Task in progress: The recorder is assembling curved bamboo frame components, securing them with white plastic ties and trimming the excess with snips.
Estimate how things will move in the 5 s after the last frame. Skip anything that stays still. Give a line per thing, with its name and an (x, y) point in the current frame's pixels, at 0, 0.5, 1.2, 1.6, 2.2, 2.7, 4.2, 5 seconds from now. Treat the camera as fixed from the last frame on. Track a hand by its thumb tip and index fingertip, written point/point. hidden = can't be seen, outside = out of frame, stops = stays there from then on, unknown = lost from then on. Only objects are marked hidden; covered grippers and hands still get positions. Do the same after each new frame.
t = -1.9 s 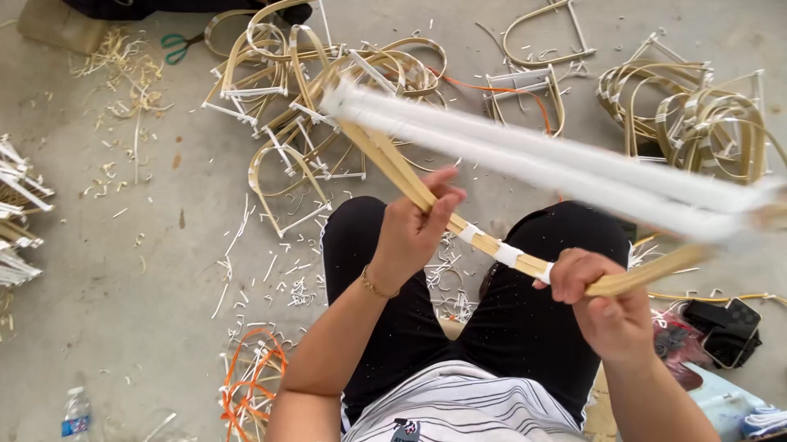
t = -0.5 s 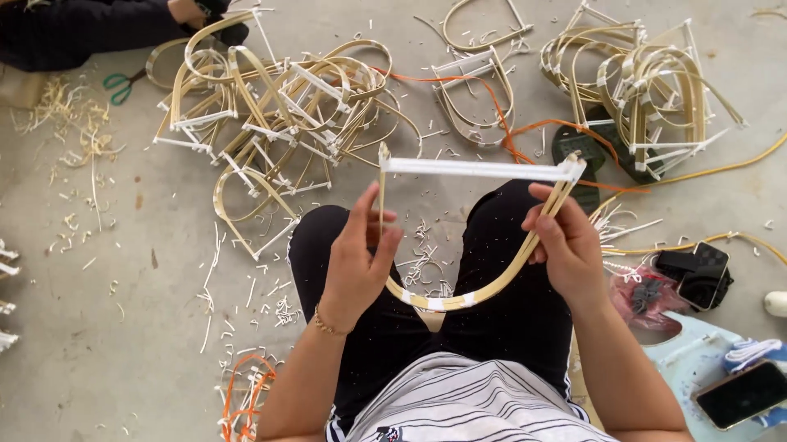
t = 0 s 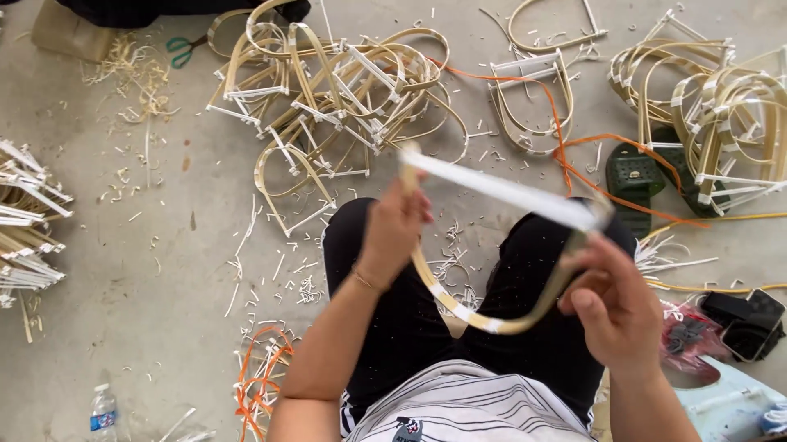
U-shaped bamboo frame with white crossbar: (531, 101) (531, 101) (518, 163) (569, 94) (547, 172) (460, 183) (545, 196) (579, 210)
green-handled scissors: hidden hidden hidden hidden hidden (589, 318) (578, 320) (571, 336)
left hand: (419, 195)/(425, 174) (448, 182)/(442, 168) (460, 227)/(457, 210) (481, 213)/(468, 220) (442, 201)/(440, 166) (485, 252)/(473, 259) (492, 272)/(478, 283) (492, 282)/(480, 285)
right hand: (580, 286)/(596, 242) (590, 202)/(588, 193) (510, 228)/(511, 229) (617, 173)/(603, 178) (568, 266)/(562, 247) (579, 282)/(583, 276) (596, 303)/(552, 317) (583, 306)/(553, 324)

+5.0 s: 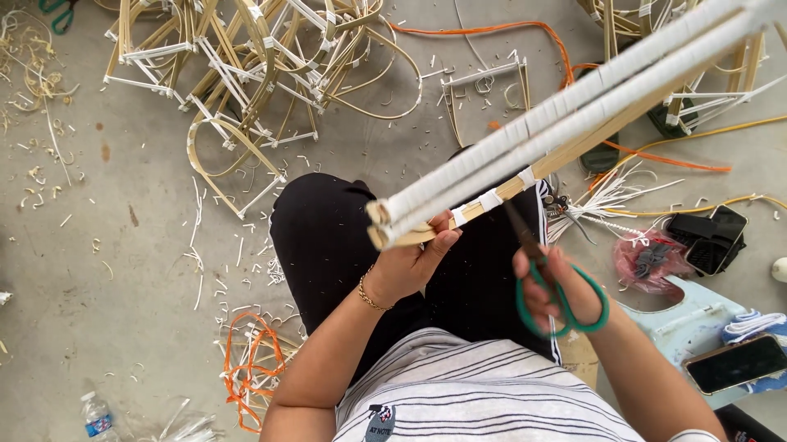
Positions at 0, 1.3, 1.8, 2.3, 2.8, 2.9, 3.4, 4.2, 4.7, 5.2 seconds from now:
U-shaped bamboo frame with white crossbar: (541, 153) (559, 202) (551, 198) (429, 90) (512, 157) (504, 161) (491, 178) (480, 212) (483, 233) (500, 270)
green-handled scissors: (547, 276) (519, 261) (554, 262) (584, 227) (590, 247) stops
left hand: (457, 237)/(446, 240) (463, 244)/(451, 234) (465, 241)/(456, 231) (406, 183)/(420, 189) (418, 197)/(425, 198) (419, 197)/(426, 205) (418, 190)/(420, 192) (386, 166)/(385, 144) (401, 221)/(414, 203) (478, 264)/(481, 258)
right hand: (558, 245)/(528, 266) (526, 274)/(537, 251) (520, 257)/(535, 245) (575, 250)/(604, 214) (559, 204)/(542, 195) (545, 220)/(533, 209) (524, 254)/(520, 248) (539, 228)/(522, 208) (538, 233)/(517, 204) (587, 233)/(574, 206)

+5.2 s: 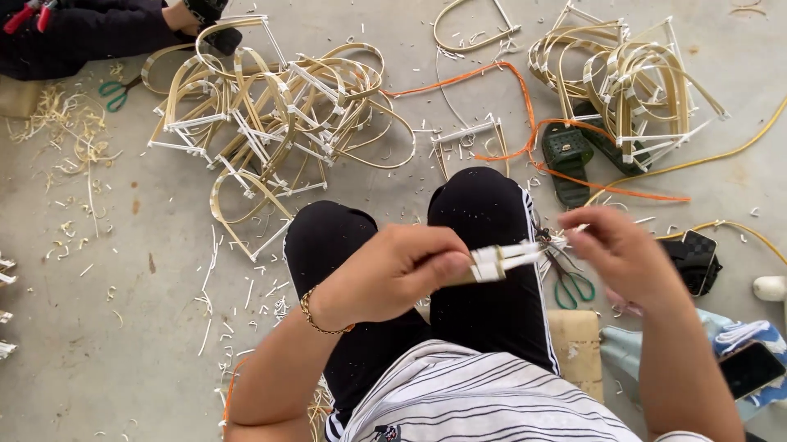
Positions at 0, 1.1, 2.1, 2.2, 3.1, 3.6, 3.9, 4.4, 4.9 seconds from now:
U-shaped bamboo frame with white crossbar: (486, 264) (450, 273) (382, 265) (415, 281) (421, 356) (335, 287) (295, 95) hidden hidden
U-shaped bamboo frame with white crossbar: (470, 150) (470, 150) (470, 150) (470, 150) (470, 150) (470, 150) (470, 150) (470, 150) (478, 124)
red-handled snips: (545, 243) (545, 243) (546, 257) (569, 252) (511, 272) (524, 232) (575, 214) (529, 249) (529, 249)
left hand: (465, 252)/(469, 252) (469, 318)/(471, 302) (435, 217)/(444, 221) (460, 230)/(471, 223) (447, 255)/(459, 243) (370, 173)/(386, 169) (274, 142)/(271, 139) (429, 208)/(423, 194) (432, 198)/(428, 181)
right hand: (564, 251)/(551, 230) (485, 315)/(502, 330) (546, 278)/(558, 277) (562, 272)/(557, 272) (531, 328)/(504, 250) (540, 290)/(520, 259) (566, 248)/(587, 221) (495, 235)/(499, 223) (495, 161)/(494, 157)

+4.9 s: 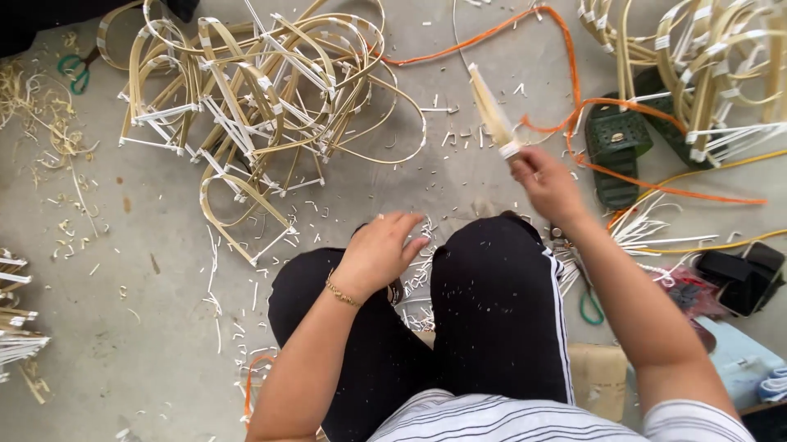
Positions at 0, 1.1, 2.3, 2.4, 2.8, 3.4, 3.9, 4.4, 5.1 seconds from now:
U-shaped bamboo frame with white crossbar: (494, 113) (459, 298) (439, 347) (440, 361) (447, 357) outside (285, 328) (390, 384) outside
red-handled snips: (548, 250) (548, 250) (548, 250) (548, 250) (548, 250) (548, 250) (544, 266) (542, 252) outside
left hand: (427, 242)/(423, 215) (409, 361)/(389, 362) (341, 321)/(315, 296) (349, 370)/(316, 333) (343, 424)/(340, 372) (462, 374)/(474, 324) (365, 239)/(383, 250) (430, 311)/(442, 301) (446, 372)/(462, 357)
right hand: (514, 166)/(513, 158) (522, 246)/(535, 200) (506, 346)/(502, 335) (508, 344)/(503, 331) (509, 332)/(521, 278) (447, 339)/(443, 317) (531, 271)/(560, 258) (542, 278)/(565, 272) outside/(523, 372)

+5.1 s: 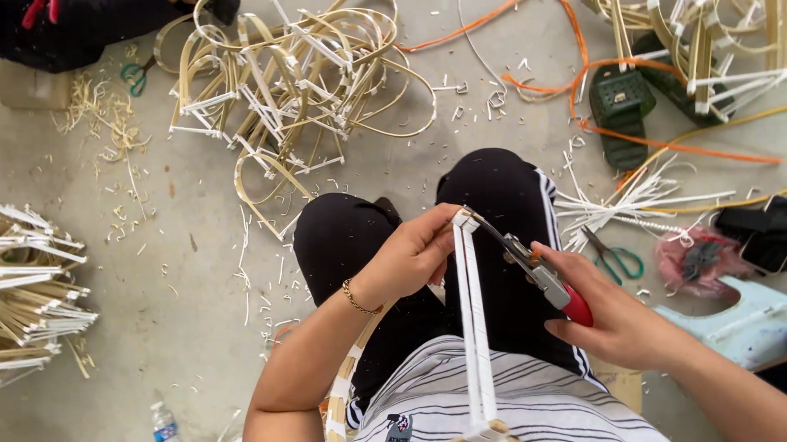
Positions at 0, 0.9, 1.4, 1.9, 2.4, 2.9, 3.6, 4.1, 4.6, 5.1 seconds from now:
U-shaped bamboo frame with white crossbar: (424, 344) (390, 311) hidden hidden hidden hidden hidden hidden hidden hidden
U-shaped bamboo frame with white crossbar: hidden hidden hidden hidden hidden (644, 60) (483, 83) (506, 181) (548, 178) (506, 159)
tangled bunch of bamboo frames: (695, 49) (695, 49) (695, 49) (695, 49) outside (536, 42) stops
red-handled snips: (539, 273) (541, 236) (584, 218) (565, 220) stops
left hand: (459, 234)/(474, 221) (415, 201)/(422, 192) (349, 149)/(347, 130) (419, 179)/(416, 162) (428, 176)/(425, 153) (432, 173)/(426, 155) (397, 164)/(388, 135) (384, 183)/(369, 162) (416, 241)/(412, 215) (403, 211)/(401, 187)
right hand: (552, 328)/(534, 241) (545, 289)/(535, 257) (572, 243)/(604, 227) (638, 82)/(696, 66) (580, 110)/(578, 104) (612, 116)/(605, 116) (515, 260)/(525, 240) (532, 245)/(539, 192) (562, 182)/(548, 160) (544, 201)/(534, 167)

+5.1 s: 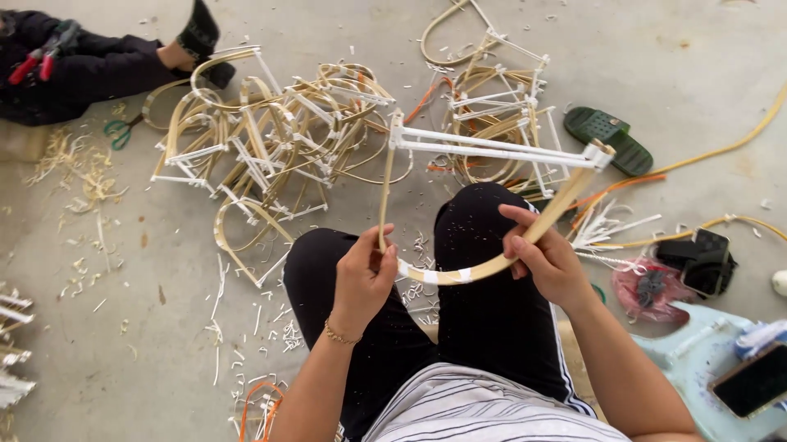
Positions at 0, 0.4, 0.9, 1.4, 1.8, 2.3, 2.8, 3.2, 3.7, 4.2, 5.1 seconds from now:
U-shaped bamboo frame with white crossbar: (482, 203) (464, 226) (456, 235) (445, 253) (446, 261) (467, 211) (348, 170) (321, 178) (492, 244) (523, 256) (436, 198)
green-handled scissors: (595, 292) (595, 292) (595, 292) (595, 292) (595, 292) (595, 292) (595, 292) (576, 308) (536, 307) (410, 305) (436, 301)
left hand: (393, 249)/(390, 227) (372, 197)/(348, 160) (368, 194)/(345, 160) (360, 219)/(319, 190) (359, 230)/(334, 217) (420, 273)/(424, 250) (370, 221)/(378, 220) (373, 220)/(382, 219) (410, 211)/(415, 212) (423, 216)/(419, 209) (414, 220)/(421, 220)
right hand: (518, 241)/(505, 212) (505, 265)/(492, 237) (499, 274)/(486, 249) (519, 285)/(522, 243) (523, 292)/(524, 248) (547, 253)/(545, 219) (578, 325)/(580, 324) (567, 348)/(576, 335) (598, 283)/(604, 270) (496, 305)/(500, 266) (499, 261)/(498, 240)

